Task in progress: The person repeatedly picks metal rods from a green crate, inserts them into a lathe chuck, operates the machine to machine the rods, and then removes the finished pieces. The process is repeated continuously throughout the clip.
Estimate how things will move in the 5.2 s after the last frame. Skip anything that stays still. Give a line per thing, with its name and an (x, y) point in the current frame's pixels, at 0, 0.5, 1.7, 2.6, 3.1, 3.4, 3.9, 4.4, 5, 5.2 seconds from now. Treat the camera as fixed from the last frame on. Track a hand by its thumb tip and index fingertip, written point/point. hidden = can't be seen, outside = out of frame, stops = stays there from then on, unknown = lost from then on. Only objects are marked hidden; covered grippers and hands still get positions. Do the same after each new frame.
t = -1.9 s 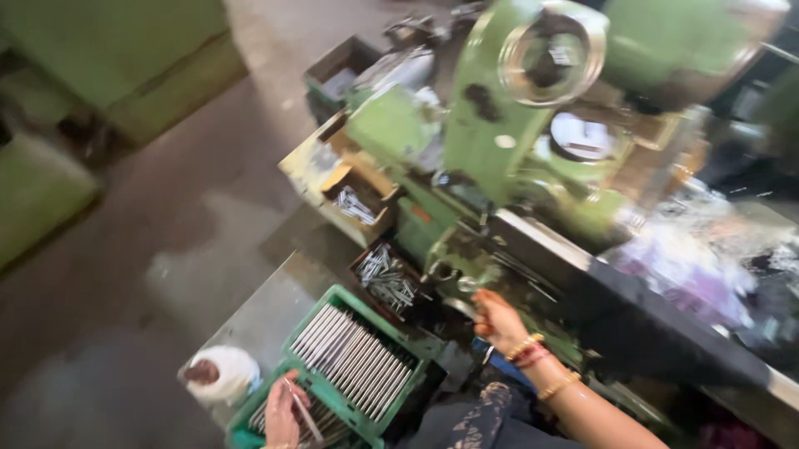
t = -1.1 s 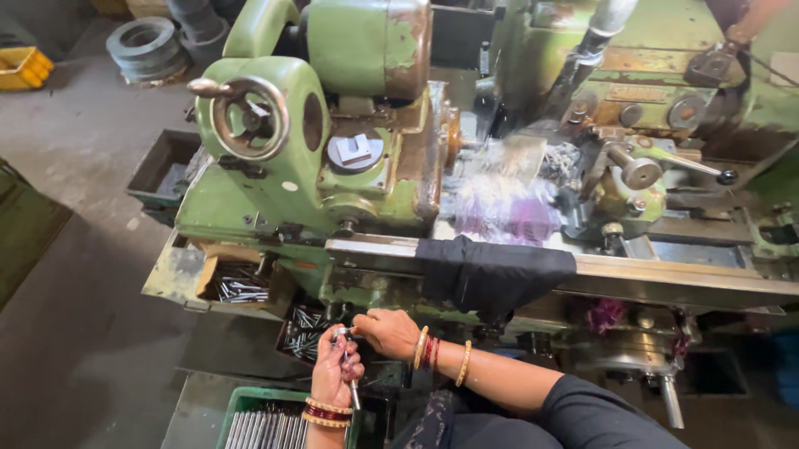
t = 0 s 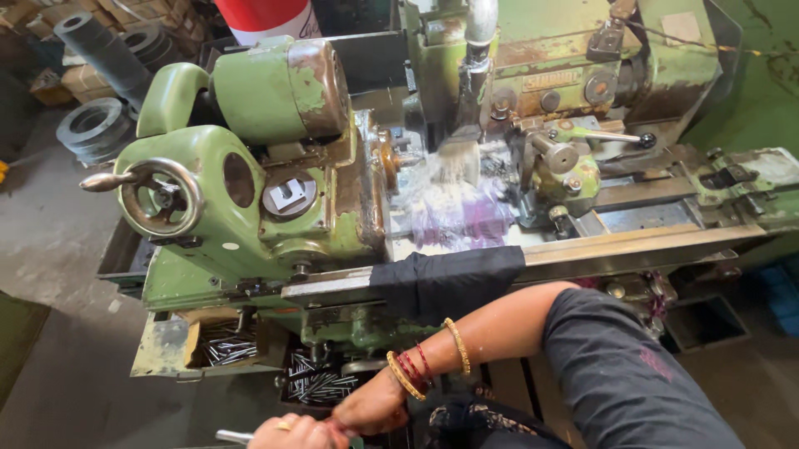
steel rod: (256, 440) (327, 429) (391, 354) (463, 161) (468, 169) (474, 169) (471, 164) stops
round steel drive dog: (331, 418) (328, 421) (388, 354) (457, 131) (451, 164) (450, 151) stops
small hex key: hidden hidden (521, 249) (658, 105) hidden hidden hidden hidden hidden hidden
left hand: (342, 428)/(319, 444) (328, 409)/(315, 425) (398, 333)/(386, 356) (464, 138)/(468, 140) (458, 148)/(464, 147) (453, 145)/(454, 148) (455, 147)/(459, 152) (453, 146)/(457, 150) stops
right hand: (341, 437)/(361, 441) (358, 345)/(357, 356) (516, 254)/(508, 257) (656, 101)/(654, 97) (642, 151)/(634, 140) (643, 155)/(637, 144) (642, 156)/(639, 146) (643, 153)/(639, 144) stops

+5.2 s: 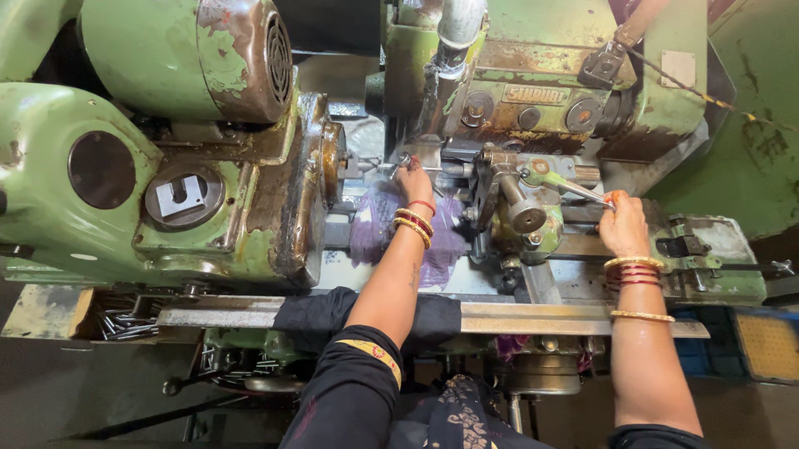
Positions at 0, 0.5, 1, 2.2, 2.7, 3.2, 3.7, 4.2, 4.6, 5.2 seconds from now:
steel rod: (426, 181) (416, 180) (408, 172) (407, 168) (407, 168) hidden hidden hidden hidden hidden
steel rod: (418, 168) (416, 180) (415, 191) hidden (272, 244) (178, 426) outside outside outside outside
round steel drive dog: (404, 161) (388, 166) (380, 168) (376, 167) (376, 167) hidden hidden hidden hidden hidden
round steel drive dog: (385, 167) hidden hidden hidden (281, 235) (184, 413) outside outside outside (228, 351)
small hex key: hidden hidden hidden hidden hidden hidden (166, 439) (215, 407) (249, 385) (294, 357)
left hand: (412, 149)/(418, 152) (399, 148)/(406, 156) (385, 150)/(393, 151) (438, 201)/(432, 199) (300, 256)/(276, 245) (206, 398)/(178, 404) outside outside outside outside
right hand: (611, 207)/(609, 197) (604, 203)/(605, 209) (610, 198)/(608, 199) (723, 336)/(718, 337) (542, 361)/(545, 350) (250, 393)/(260, 384) (153, 417)/(160, 429) outside (169, 435)/(171, 447) (269, 326)/(274, 335)

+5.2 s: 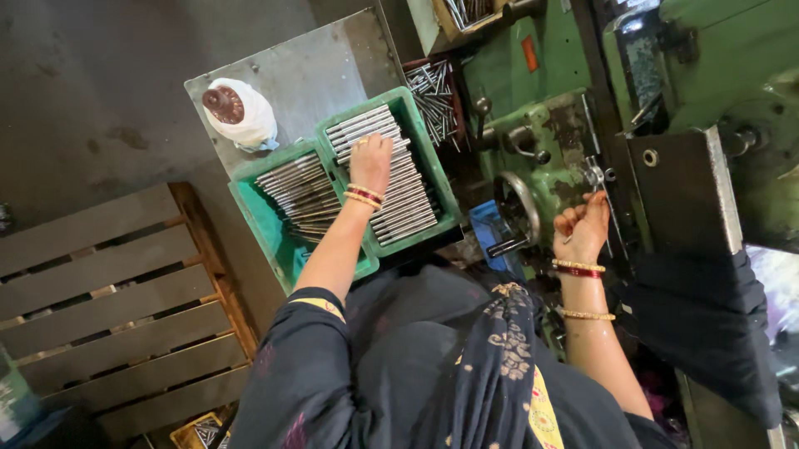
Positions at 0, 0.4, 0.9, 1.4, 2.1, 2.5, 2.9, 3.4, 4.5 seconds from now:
steel rod: (375, 151) (371, 152) (383, 167) (383, 167) hidden hidden hidden hidden hidden
steel rod: hidden hidden hidden hidden (492, 169) (488, 210) (515, 198) (584, 268) (564, 246)
round steel drive dog: (595, 177) (599, 188) (597, 180) (603, 183) (520, 156) (515, 169) (530, 219) (535, 307) (566, 247)
small hex key: (577, 224) (578, 239) (579, 233) (590, 243) (523, 219) (536, 179) hidden hidden (762, 400)
left hand: (387, 148)/(388, 147) (342, 161)/(346, 154) (313, 188)/(318, 175) (344, 254)/(344, 252) (498, 180)/(506, 148) (523, 173)/(525, 159) (543, 239)/(534, 225) (585, 322)/(578, 311) (596, 250)/(565, 248)
right hand: (606, 190)/(590, 196) (607, 202)/(592, 208) (607, 197)/(590, 201) (615, 204)/(600, 210) (525, 172)/(520, 180) (553, 177)/(543, 182) (528, 217)/(522, 238) (528, 285)/(525, 301) (756, 399)/(743, 389)

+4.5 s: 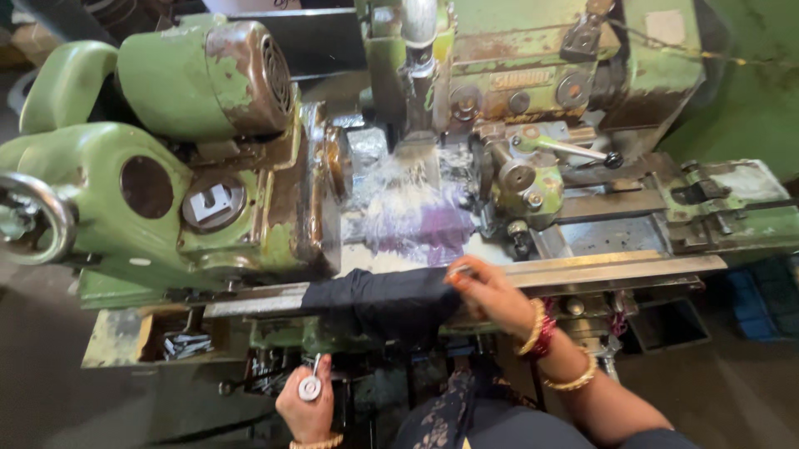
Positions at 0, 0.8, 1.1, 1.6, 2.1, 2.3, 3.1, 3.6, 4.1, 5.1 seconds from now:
steel rod: hidden hidden hidden hidden (421, 150) (421, 150) (421, 150) (422, 149) (422, 147) (416, 170)
steel rod: (308, 390) (325, 383) (331, 379) (341, 371) (415, 161) (435, 179) (431, 167) (430, 166) (429, 166) (420, 166)
round steel drive dog: (310, 388) (325, 381) (331, 377) (341, 370) (407, 139) (412, 153) (407, 152) (406, 151) (406, 151) (394, 160)
small hex key: (461, 271) (501, 252) (499, 252) (504, 254) (626, 121) hidden hidden hidden hidden hidden
left hand: (325, 358)/(313, 387) (343, 351)/(328, 379) (350, 350)/(333, 377) (362, 343)/(342, 369) (435, 131)/(432, 149) (426, 140)/(431, 143) (413, 148)/(418, 146) (414, 147)/(418, 150) (413, 144)/(417, 146) (397, 147)/(404, 158)
right hand: (456, 277)/(452, 281) (495, 258)/(489, 261) (494, 260)/(489, 261) (498, 262)/(493, 265) (631, 112)/(632, 106) (621, 145)/(617, 131) (610, 170)/(604, 160) (611, 168)/(606, 158) (613, 166)/(609, 157) (614, 156)/(615, 154)

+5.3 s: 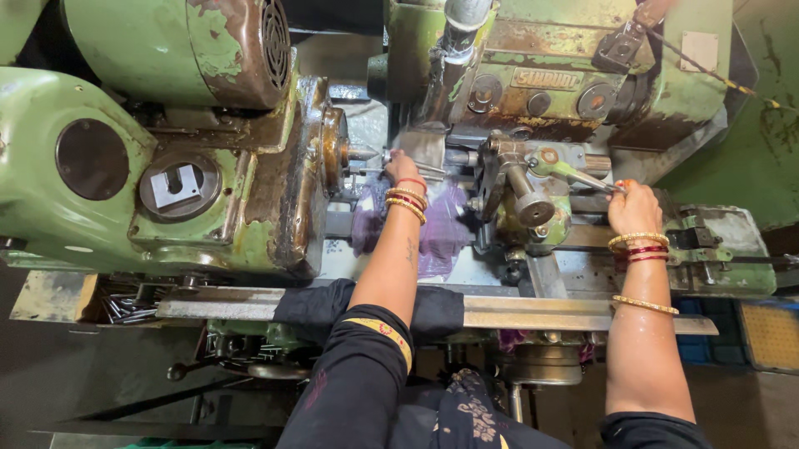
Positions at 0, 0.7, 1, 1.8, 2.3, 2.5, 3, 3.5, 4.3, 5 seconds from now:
steel rod: (418, 175) hidden hidden hidden (209, 290) (101, 396) (165, 434) outside (200, 445) outside
round steel drive dog: (381, 171) hidden hidden hidden (216, 283) (95, 386) (149, 437) outside outside (218, 370)
left hand: (391, 142)/(408, 155) (384, 137)/(396, 139) (385, 133)/(390, 139) (451, 188)/(439, 185) (236, 299)/(209, 278) (120, 366)/(108, 370) (184, 410)/(154, 410) outside (187, 435)/(173, 425) outside
right hand: (616, 190)/(619, 187) (604, 207)/(606, 204) (603, 212)/(606, 205) (673, 353)/(683, 346) (521, 356)/(522, 344) (411, 366)/(405, 362) (203, 387)/(204, 391) (172, 446)/outside (200, 411)/(201, 419) (277, 326)/(280, 335)

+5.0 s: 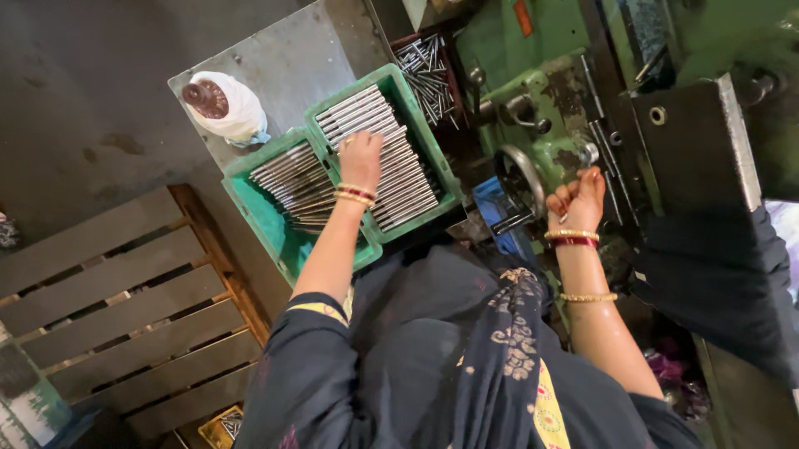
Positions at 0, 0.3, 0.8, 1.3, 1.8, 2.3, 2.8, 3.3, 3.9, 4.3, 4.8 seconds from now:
steel rod: hidden hidden hidden hidden (363, 129) (470, 154) (483, 134) (483, 140) (420, 154) (509, 175) (520, 218)
round steel drive dog: (588, 153) (612, 182) (596, 160) (578, 152) (524, 105) (495, 103) (512, 128) (516, 178) (428, 149) (519, 172) (528, 216)
small hex key: (569, 210) (589, 234) (579, 218) (566, 200) (540, 165) (508, 122) hidden hidden (605, 196) (624, 203) (633, 253)
left hand: (376, 144)/(381, 140) (317, 185)/(317, 185) (343, 227)/(351, 216) (324, 225)/(330, 212) (386, 114)/(380, 92) (499, 116)/(505, 94) (526, 146)/(523, 141) (529, 193)/(518, 183) (452, 138)/(425, 149) (542, 169)/(513, 172) (553, 215)/(523, 217)
right hand: (599, 163)/(585, 169) (622, 194)/(608, 199) (607, 174)/(593, 180) (589, 162)/(579, 167) (528, 111)/(534, 120) (517, 106)/(506, 116) (519, 128)/(516, 153) (496, 183)/(519, 204) (601, 193)/(587, 195) (621, 203)/(604, 205) (628, 251)/(612, 252)

